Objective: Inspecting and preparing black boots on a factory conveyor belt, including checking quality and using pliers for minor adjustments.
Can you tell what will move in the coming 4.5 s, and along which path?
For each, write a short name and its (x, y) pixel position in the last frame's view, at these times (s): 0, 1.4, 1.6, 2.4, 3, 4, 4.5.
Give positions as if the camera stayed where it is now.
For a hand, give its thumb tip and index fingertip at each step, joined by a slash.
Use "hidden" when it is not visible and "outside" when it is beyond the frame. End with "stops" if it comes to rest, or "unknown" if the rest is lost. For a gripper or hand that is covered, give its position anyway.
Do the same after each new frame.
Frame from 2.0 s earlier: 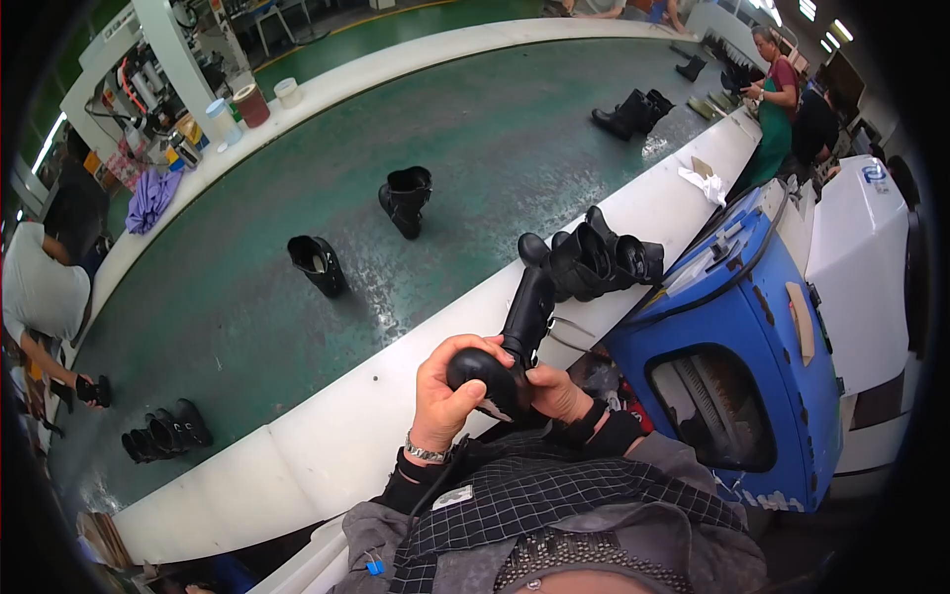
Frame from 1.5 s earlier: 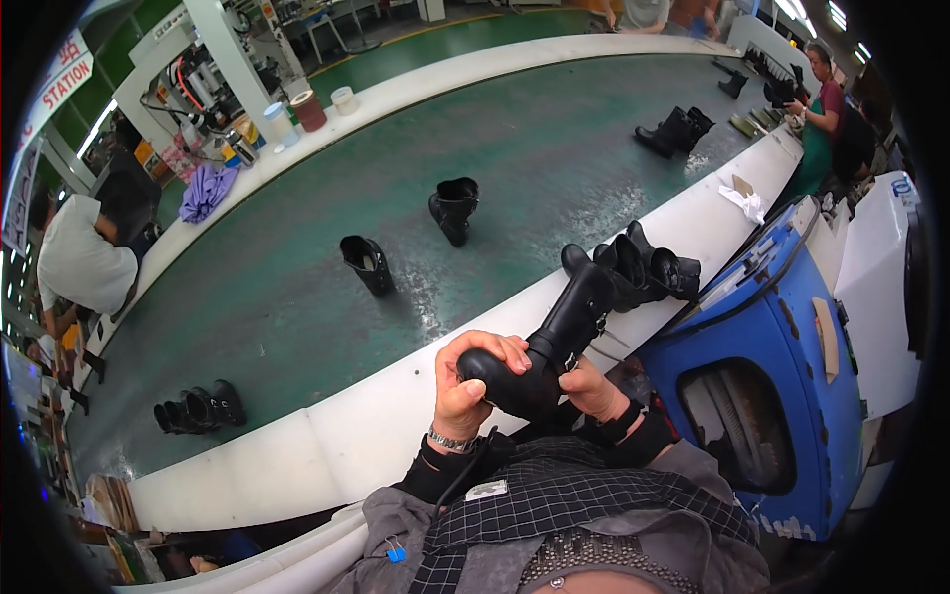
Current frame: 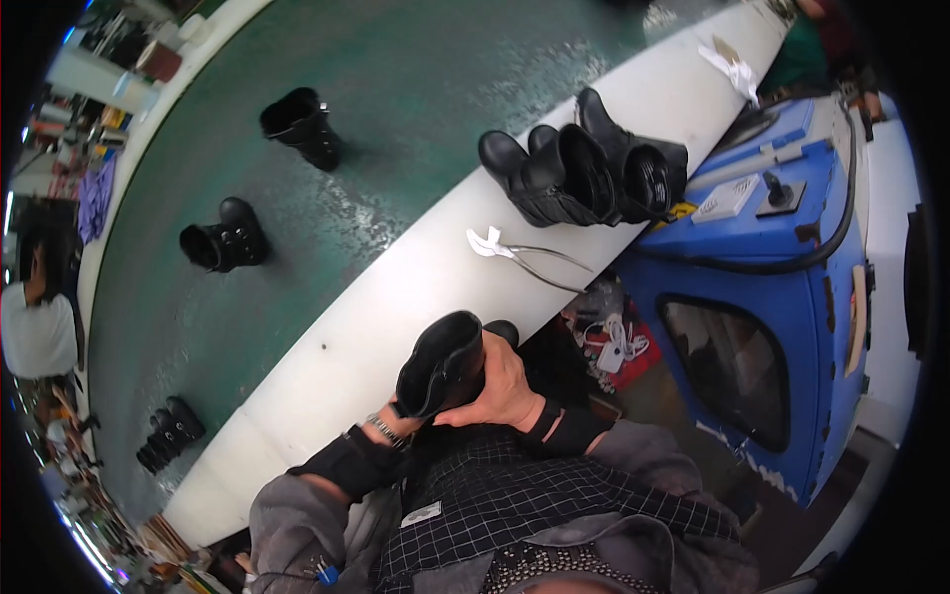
black buckled boot: (445, 364) (452, 384) (484, 301) (429, 402) (429, 416) (445, 345) (431, 384)
left hand: (455, 388)/(455, 355) (445, 392)/(447, 360) (446, 354)/(446, 337) (417, 396)/(430, 364) (440, 408)/(446, 391) (470, 346)/(387, 323) (477, 389)/(366, 366)
right hand: (439, 419)/(467, 334) (441, 384)/(447, 344) (448, 343)/(457, 320) (434, 368)/(446, 345) (442, 398)/(443, 349) (437, 247)/(407, 194) (396, 327)/(332, 257)

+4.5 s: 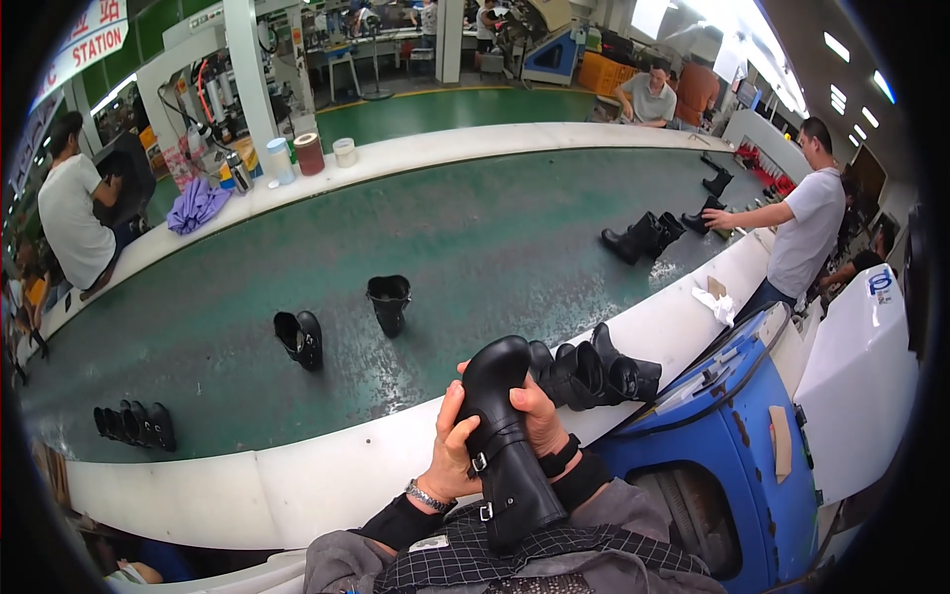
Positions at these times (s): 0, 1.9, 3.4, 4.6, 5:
black buckled boot: (505, 438) (387, 436) (368, 379) stops
black buckled boot: (564, 376) (517, 375) (437, 362) stops
left hand: (515, 464)/(478, 418) (390, 412)/(417, 404) (345, 415)/(365, 403) stops
right hand: (515, 392)/(478, 364) (528, 400)/(532, 391) (465, 392)/(446, 385) (463, 398)/(443, 394) (459, 398)/(439, 395)

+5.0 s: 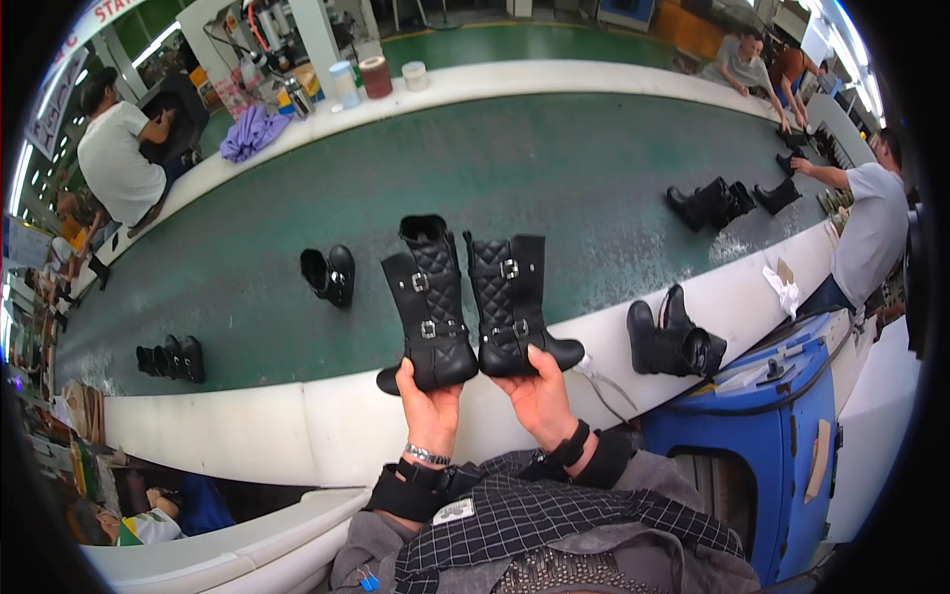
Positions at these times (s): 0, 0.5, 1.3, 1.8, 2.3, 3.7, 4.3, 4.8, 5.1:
black buckled boot: (430, 319) (431, 325) (447, 367) (496, 365) (552, 373) (562, 390) stops
black buckled boot: (512, 312) (508, 315) (483, 343) (526, 322) (579, 343) (583, 350) stops
black buckled boot: (328, 276) (328, 276) (328, 276) (328, 276) (321, 275) (482, 376) (469, 416) (462, 385) (466, 356)
left hand: (404, 359)/(425, 344) (402, 362)/(425, 344) (427, 365)/(450, 353) (459, 360)/(474, 357) (334, 304)/(306, 312) (457, 405)/(443, 401) (475, 466)/(452, 417) (450, 389)/(449, 393) (417, 366)/(436, 355)
right hand: (532, 349)/(510, 342) (537, 351)/(509, 334) (503, 398)/(501, 342) (529, 355)/(530, 335) (582, 397)/(591, 365) (572, 412)/(593, 380) (574, 422)/(579, 397) (572, 401)/(578, 370) (575, 405)/(577, 382)

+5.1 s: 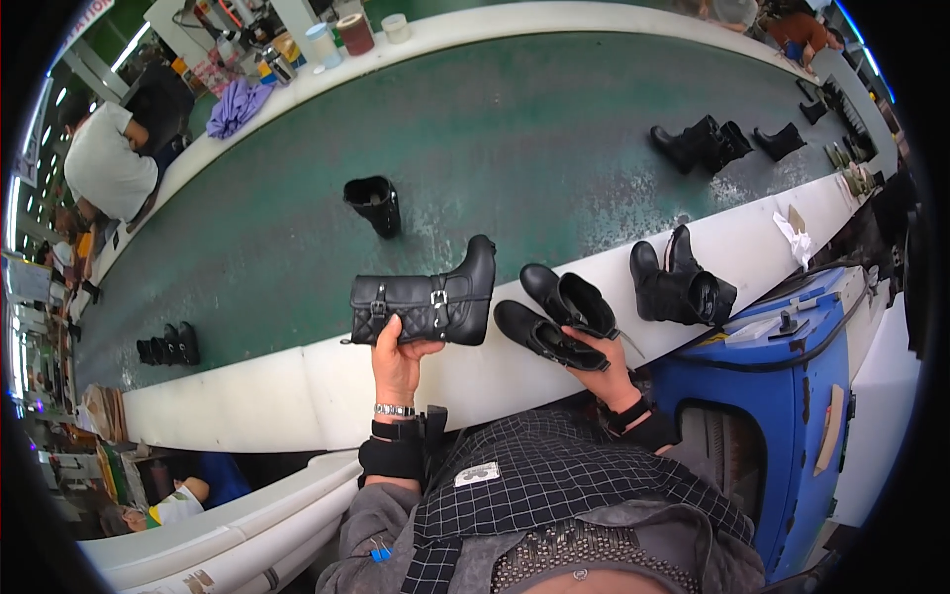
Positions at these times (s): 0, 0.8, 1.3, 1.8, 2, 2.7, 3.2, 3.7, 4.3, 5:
black buckled boot: (546, 337) (561, 332) (555, 328) (543, 326) (534, 302) (457, 189) (453, 202) stops
black buckled boot: (570, 298) (580, 289) (573, 285) (566, 285) (560, 266) (478, 167) stops
black buckled boot: (426, 301) (495, 272) (488, 313) (407, 193) (411, 212) (400, 219) stops
black buckled boot: (374, 205) (374, 205) (374, 205) (374, 205) (374, 205) (348, 201) (326, 212) (538, 249) (595, 295) (548, 204)
left hand: (394, 317)/(415, 304) (468, 315)/(471, 288) (477, 356)/(487, 335) (424, 212)/(413, 210) (427, 245)/(411, 235) (382, 239)/(349, 235) (328, 237)/(328, 235) (522, 319)/(523, 284) (527, 325)/(521, 293) (551, 284)/(533, 240)
right hand: (568, 355)/(568, 329) (568, 356)/(569, 329) (573, 350)/(570, 328) (570, 354)/(571, 328) (561, 324)/(569, 293) (489, 228)/(495, 206) (502, 275)/(507, 264) (543, 226)/(504, 215) (597, 251)/(538, 255) (561, 215)/(540, 208)

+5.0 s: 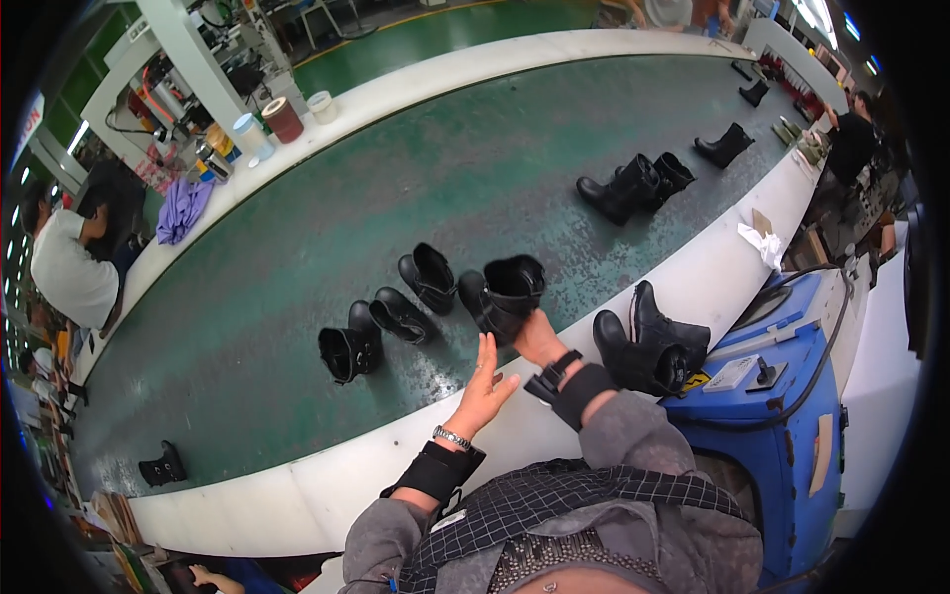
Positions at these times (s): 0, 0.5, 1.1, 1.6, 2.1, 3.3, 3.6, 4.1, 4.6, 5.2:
black buckled boot: (637, 362) (637, 362) (637, 362) (606, 360) (551, 415) (581, 267) (564, 230) (539, 243) (472, 288) (472, 288)
black buckled boot: (500, 297) (498, 282) (498, 282) (498, 282) (498, 282) (498, 282) (498, 282) (467, 271) (427, 297) (427, 297)
black buckled boot: (617, 190) (617, 190) (617, 190) (617, 190) (617, 190) (617, 190) (617, 190) (617, 190) (617, 190) (582, 248)
left hand: (516, 377)/(491, 334) (490, 389)/(484, 364) (487, 398)/(492, 389) (491, 400)/(495, 388) (500, 409)/(477, 368) (501, 386)/(489, 365) (529, 341)/(543, 312) (483, 302)/(468, 295) (456, 328)/(425, 308) (520, 347)/(497, 324)
right hand: (517, 299)/(494, 295) (489, 309)/(478, 315) (620, 391)/(635, 379) (612, 366)/(597, 355) (541, 435)/(540, 377) (561, 289)/(565, 281) (548, 248)/(553, 246) (515, 279)/(520, 274) (581, 242)/(607, 232) (620, 266)/(613, 251)

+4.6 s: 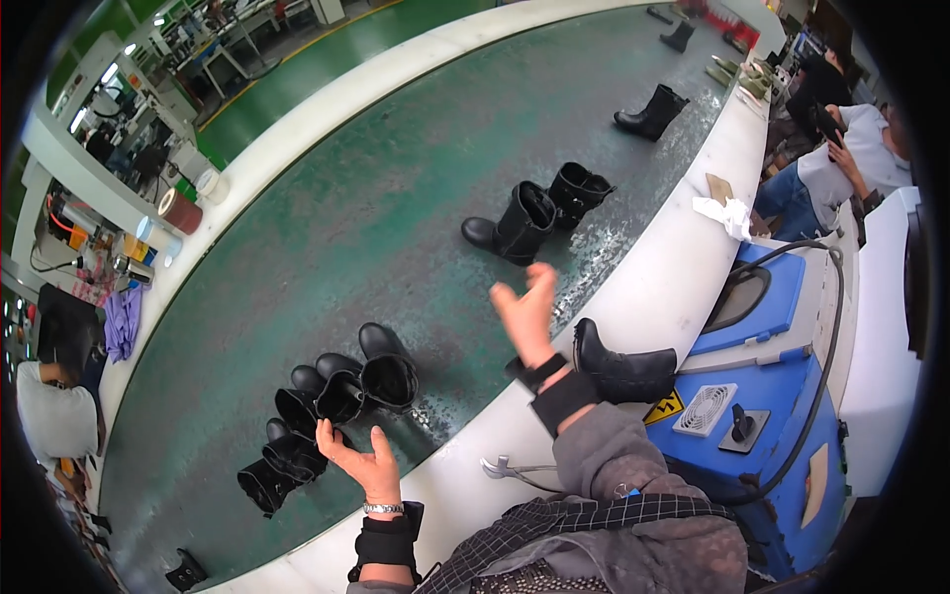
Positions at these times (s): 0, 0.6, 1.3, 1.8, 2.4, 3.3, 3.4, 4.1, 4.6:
black buckled boot: (511, 226) (484, 322) (508, 525) (505, 393) (398, 350) stops
black buckled boot: (576, 195) (576, 195) (576, 195) (576, 195) (576, 195) (527, 375) (535, 390) (414, 570) (401, 576)
left hand: (373, 430)/(334, 420) (438, 448)/(412, 421) (463, 541)/(468, 457) (468, 458)/(449, 429) (455, 480)/(415, 451) (438, 457)/(419, 438) (439, 453)/(425, 435) (368, 485)/(416, 479) (365, 496)/(410, 488)
right hand: (498, 290)/(529, 268) (541, 329)/(530, 309) (502, 528)/(509, 464) (492, 419)/(496, 406) (463, 342)/(468, 319) (527, 360)/(524, 357) (530, 378)/(527, 374) (605, 388)/(614, 385) (612, 368)/(632, 353)

